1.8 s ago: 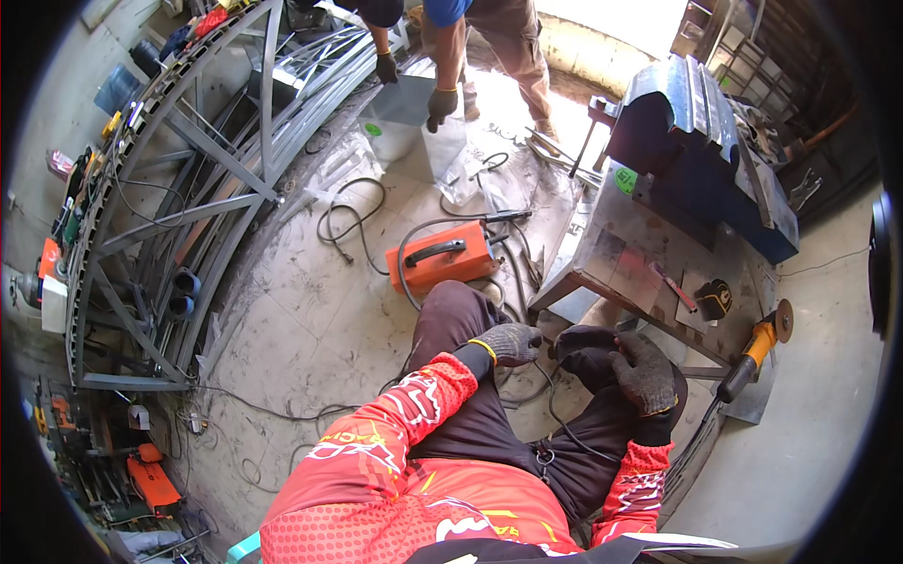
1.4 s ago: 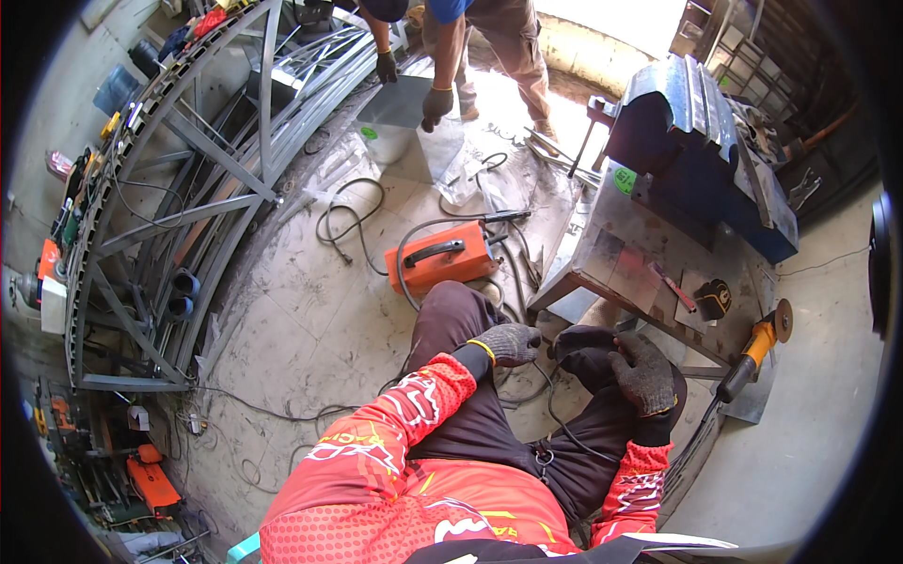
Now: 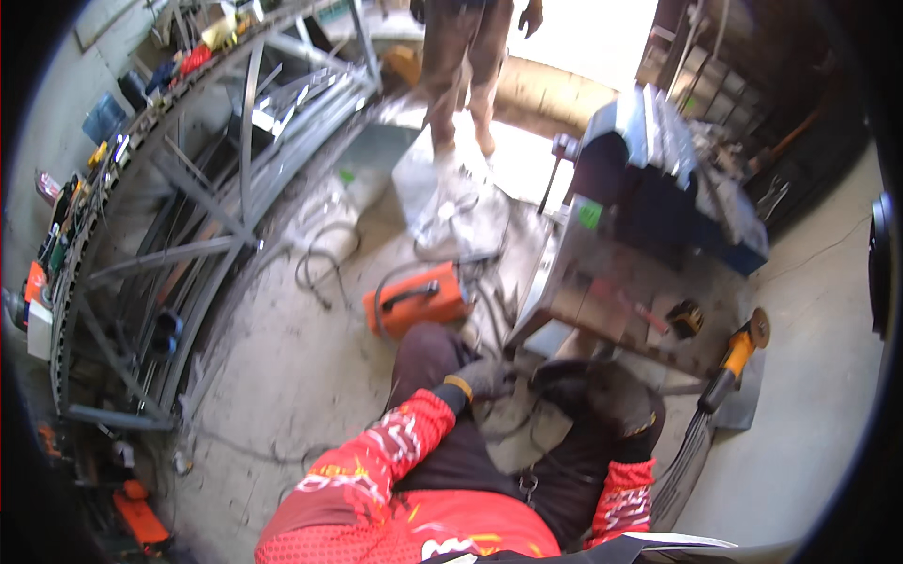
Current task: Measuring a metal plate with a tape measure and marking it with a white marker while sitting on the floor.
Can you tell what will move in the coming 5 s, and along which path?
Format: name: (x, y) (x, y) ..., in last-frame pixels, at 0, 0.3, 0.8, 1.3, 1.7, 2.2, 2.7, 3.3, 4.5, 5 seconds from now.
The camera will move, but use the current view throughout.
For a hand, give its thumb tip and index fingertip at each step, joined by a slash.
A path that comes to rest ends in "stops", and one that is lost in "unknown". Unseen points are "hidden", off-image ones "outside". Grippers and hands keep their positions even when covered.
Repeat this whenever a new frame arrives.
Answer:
left hand: (517, 386)/(516, 376) (510, 381)/(508, 371) (507, 386)/(506, 376) (510, 385)/(512, 374) (510, 386)/(511, 375) (512, 387)/(511, 374) (515, 385)/(515, 374) (524, 376)/(532, 364) (321, 411)/(290, 411) (125, 497)/(131, 498)
right hand: (594, 384)/(596, 369) (593, 381)/(595, 364) (592, 383)/(595, 365) (593, 383)/(595, 364) (595, 384)/(597, 366) (593, 384)/(596, 365) (592, 383)/(596, 367) (535, 383)/(536, 354) (446, 311)/(440, 303) (471, 313)/(466, 304)

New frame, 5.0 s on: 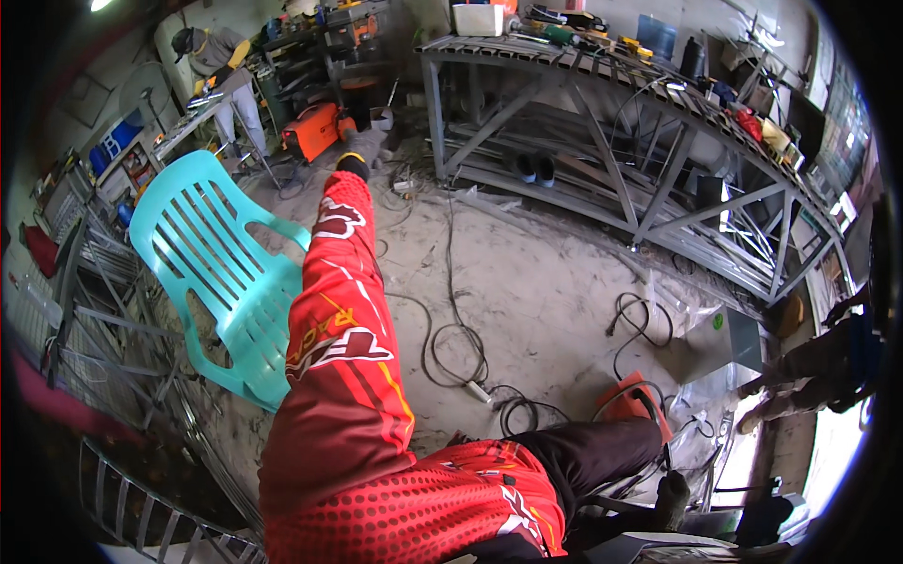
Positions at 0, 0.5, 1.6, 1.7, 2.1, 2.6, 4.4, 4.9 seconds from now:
left hand: (378, 128)/(372, 134) (453, 223)/(454, 219) (626, 443)/(628, 434) (626, 443)/(628, 435) (625, 444)/(627, 435) (625, 444)/(628, 435) (456, 152)/(464, 150) (751, 419)/(784, 374)
right hand: (645, 458)/(648, 451) (646, 477)/(652, 471) (644, 515)/(653, 509) (644, 516)/(651, 511) (645, 516)/(652, 511) (640, 517)/(649, 511) (660, 498)/(661, 490) (697, 452)/(684, 420)

